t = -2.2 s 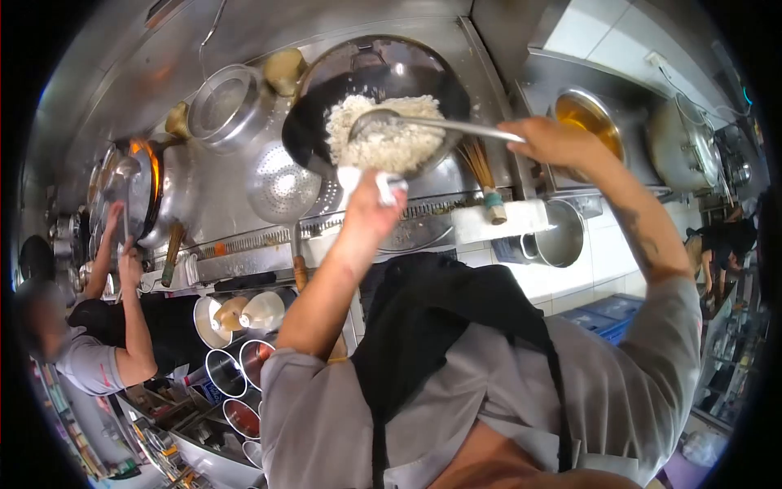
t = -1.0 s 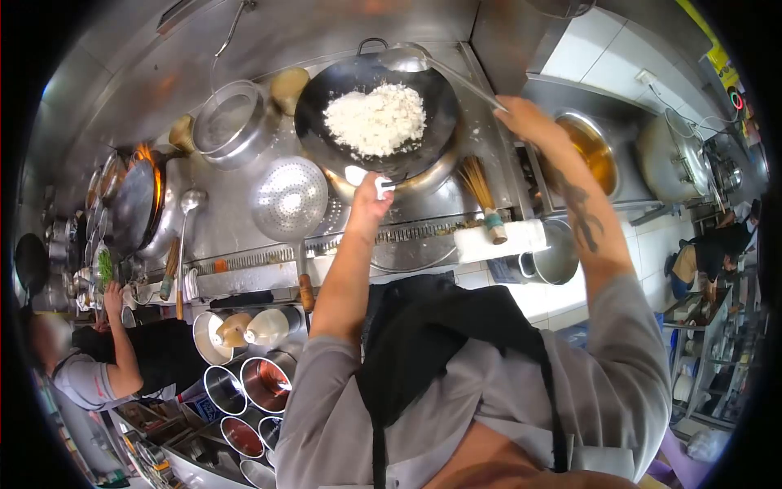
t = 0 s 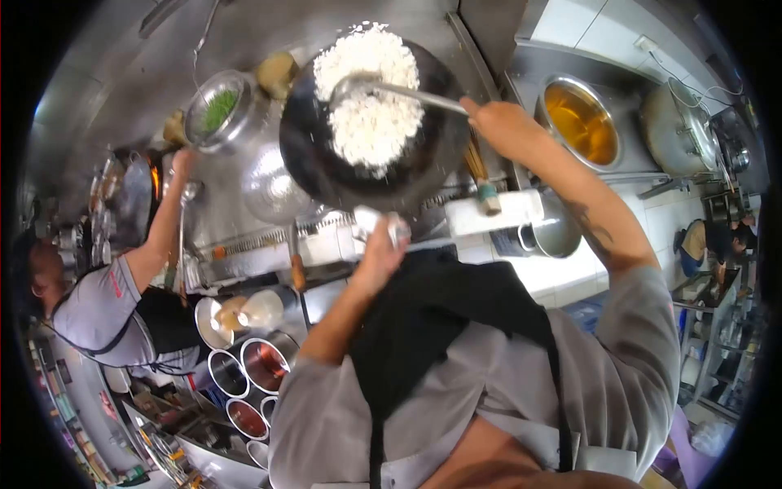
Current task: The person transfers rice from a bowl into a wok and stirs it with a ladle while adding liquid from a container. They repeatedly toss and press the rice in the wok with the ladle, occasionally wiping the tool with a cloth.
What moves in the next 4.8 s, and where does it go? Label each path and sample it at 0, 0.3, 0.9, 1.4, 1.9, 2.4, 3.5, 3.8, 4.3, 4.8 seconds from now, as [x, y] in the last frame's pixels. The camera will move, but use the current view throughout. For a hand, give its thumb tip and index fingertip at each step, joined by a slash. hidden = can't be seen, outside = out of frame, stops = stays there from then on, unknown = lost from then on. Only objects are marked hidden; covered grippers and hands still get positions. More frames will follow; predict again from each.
black wok: [373, 125] [365, 110] [356, 93] [352, 93] stops
long steel ladle with wooden grip: [406, 93] [407, 107] [401, 87] [360, 39] [320, 25] [299, 63] [304, 55] [337, 36] [362, 57] [391, 39]
white folded cloth: [376, 224] [353, 185] [347, 156] [353, 154] stops
left hand: [387, 205]/[391, 205] [366, 164]/[368, 165] [358, 153]/[360, 154] [365, 147]/[366, 149] stops
right hand: [474, 123]/[465, 101] [506, 136]/[490, 111] [473, 147]/[468, 131] outside outside [261, 4]/[273, 3] [255, 10]/[266, 9] outside outside outside

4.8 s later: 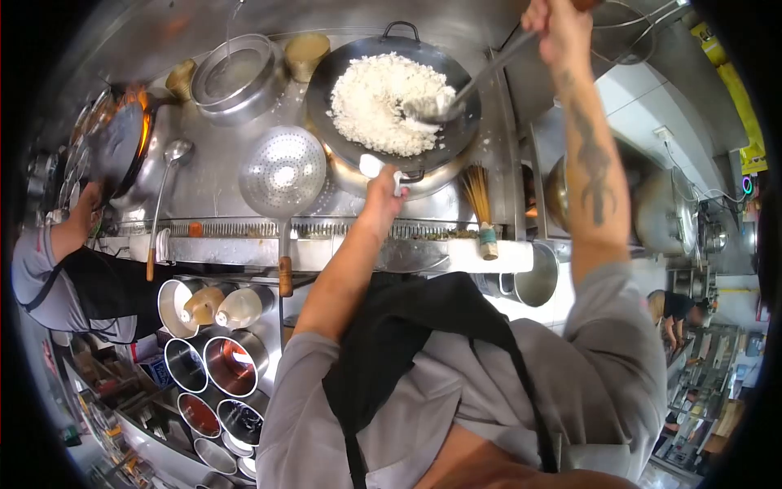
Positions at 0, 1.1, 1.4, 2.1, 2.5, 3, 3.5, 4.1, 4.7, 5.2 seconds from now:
black wok: [393, 106] [392, 108] [403, 121] [395, 105] [394, 104] [388, 106] [397, 103] stops
long steel ladle with wooden grip: [480, 77] [432, 88] [446, 91] [435, 84] [412, 64] [401, 78] [473, 69] [456, 89] [470, 89] [486, 90]
left hand: [394, 168]/[396, 169] [396, 170]/[398, 173] [402, 190]/[404, 189] [393, 167]/[393, 169] stops
right hand: outside/[532, 1] [460, 31]/[465, 42] outside [464, 7]/[470, 18] outside/[402, 7] [377, 10]/[391, 23] outside [473, 36]/[483, 40] unknown

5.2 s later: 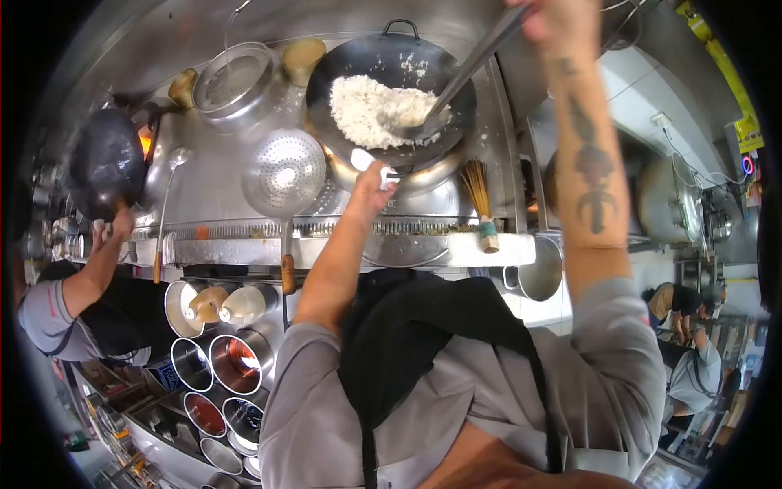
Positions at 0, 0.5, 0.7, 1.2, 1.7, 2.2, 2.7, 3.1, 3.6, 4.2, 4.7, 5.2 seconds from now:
black wok: [391, 103] [388, 99] [388, 99] [388, 97] [386, 102] [384, 102] [383, 102] [385, 102] [392, 101] [399, 117] [392, 104] [385, 103]
long steel ladle with wooden grip: [462, 76] [424, 44] [427, 68] [477, 73] [466, 67] [400, 71] [369, 61] [408, 74] [425, 60] [423, 85] [456, 48] [408, 91]
white folded cloth: [371, 164] [372, 165] [372, 163] [373, 164] [373, 166] [370, 165] [375, 166] [374, 164] [375, 166] [381, 199] [376, 166] [373, 164]
left hand: [384, 164]/[385, 165] [386, 160]/[386, 162] [385, 165]/[387, 168] [388, 161]/[389, 163] [386, 160]/[387, 161] [385, 157]/[387, 159] [390, 162]/[391, 164] [392, 162]/[391, 164] [392, 160]/[393, 162] [394, 201]/[397, 200] [391, 163]/[391, 165] [389, 162]/[389, 163]
right hand: outside outside [439, 15]/[446, 23] [505, 10]/[508, 23] [489, 20]/[498, 29] outside/[411, 12] [310, 20]/[337, 24] [399, 14]/[410, 25] outside outside outside [418, 37]/[426, 45]

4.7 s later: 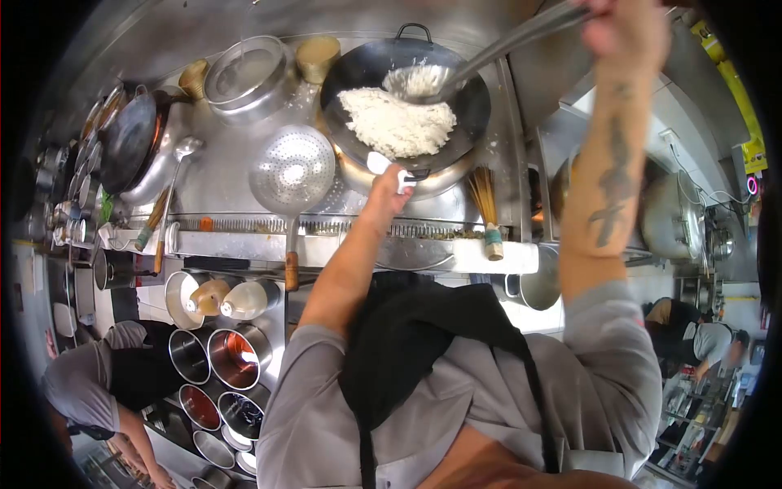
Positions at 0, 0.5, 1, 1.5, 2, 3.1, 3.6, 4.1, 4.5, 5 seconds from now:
long steel ladle with wooden grip: [483, 59] [426, 96] [415, 65] [381, 61] [442, 56] hidden [497, 76] [437, 45] [421, 48] [414, 58]
right hand: outside [439, 42]/[446, 51] outside outside outside/[435, 3] unknown

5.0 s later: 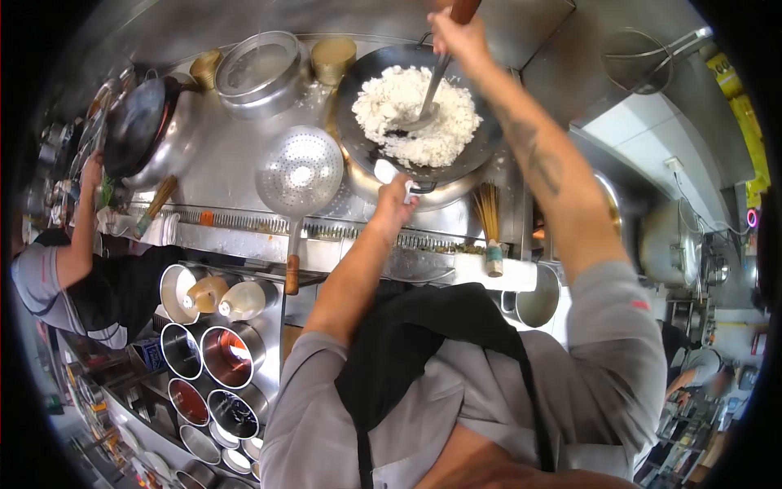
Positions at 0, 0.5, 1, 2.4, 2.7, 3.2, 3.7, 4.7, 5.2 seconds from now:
black wok: [418, 115] [420, 116] [417, 136] [417, 117] [417, 117] [413, 118] [414, 117] [425, 135] [424, 117]
long steel ladle with wooden grip: [437, 73] [507, 96] [477, 98] [458, 77] [448, 72] [412, 70] [441, 81] [465, 108] [506, 93]
white folded cloth: [392, 175] [395, 177] [397, 203] [391, 175] [391, 177] [394, 177] [396, 177] [396, 192] [395, 178]
left hand: [408, 175]/[407, 175] [410, 176]/[409, 178] [416, 197]/[419, 197] [408, 176]/[407, 178] [408, 178]/[408, 180] [409, 176]/[410, 177] [412, 178]/[412, 178] [419, 190]/[421, 190] [410, 177]/[411, 180]
right hand: [431, 14]/[438, 25] [525, 32]/[529, 44] [523, 12]/[527, 22] outside/[500, 11] outside/[472, 7] outside/[408, 7] [410, 16]/[422, 27] [515, 15]/[514, 26] outside/[592, 5]

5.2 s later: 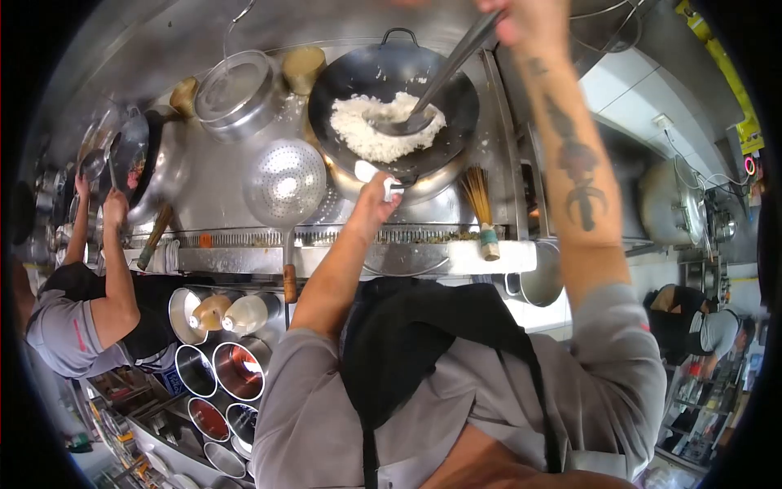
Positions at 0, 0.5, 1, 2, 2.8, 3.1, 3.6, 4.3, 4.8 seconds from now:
black wok: [393, 111] [388, 111] [387, 108] [382, 112] [390, 112] [391, 113] [394, 129] [395, 145] [387, 112]
long steel ladle with wooden grip: [447, 71] [403, 66] [458, 82] [358, 73] [435, 69] [434, 78] [417, 101] [429, 94] [412, 72]
white folded cloth: [374, 176] [374, 175] [375, 175] [375, 174] [376, 175] [377, 176] [375, 192] [378, 241] [371, 174]
left hand: [389, 173]/[390, 175] [390, 172]/[391, 174] [390, 172]/[391, 174] [391, 175]/[392, 176] [395, 171]/[395, 172] [394, 171]/[395, 172] [393, 200]/[394, 199] [393, 236]/[394, 234] [386, 172]/[385, 173]
right hand: outside outside [462, 16]/[473, 28] [334, 13]/[341, 22] outside/[465, 10] [443, 7]/[447, 20] outside/[462, 0] [464, 7]/[466, 19] [438, 13]/[442, 25]

